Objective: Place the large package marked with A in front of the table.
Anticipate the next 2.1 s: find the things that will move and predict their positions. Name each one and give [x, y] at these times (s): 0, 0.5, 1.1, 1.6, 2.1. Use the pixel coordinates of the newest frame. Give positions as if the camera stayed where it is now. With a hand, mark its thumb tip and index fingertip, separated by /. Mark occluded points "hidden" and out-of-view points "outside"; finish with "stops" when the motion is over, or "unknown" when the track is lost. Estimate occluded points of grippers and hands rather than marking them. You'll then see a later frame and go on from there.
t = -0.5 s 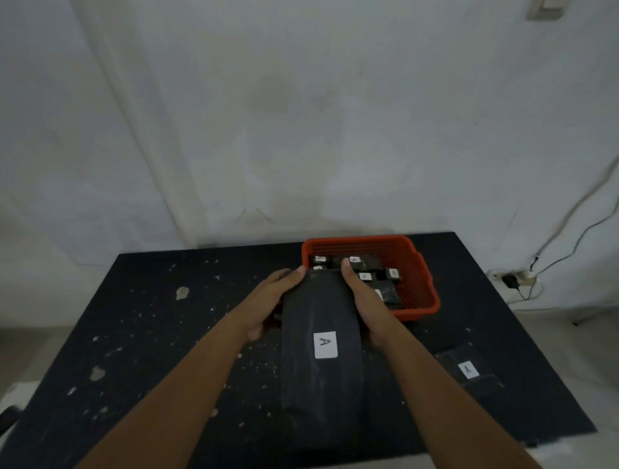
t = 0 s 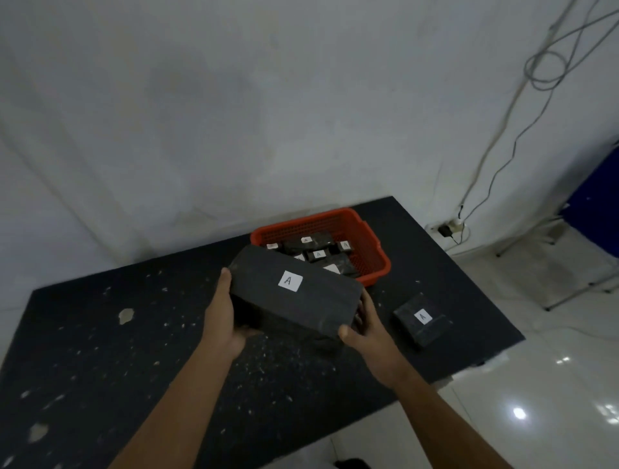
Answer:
large black wrapped package marked A: [293, 298] [311, 327] [317, 320] [333, 321] [333, 326]
left hand: [234, 270]/[245, 283] [256, 291]/[261, 307] [274, 297]/[263, 293] [307, 344]/[281, 293] [287, 309]/[279, 297]
right hand: [333, 333]/[347, 287] [336, 351]/[363, 301] [366, 328]/[369, 304] [372, 342]/[376, 315] [396, 315]/[377, 310]

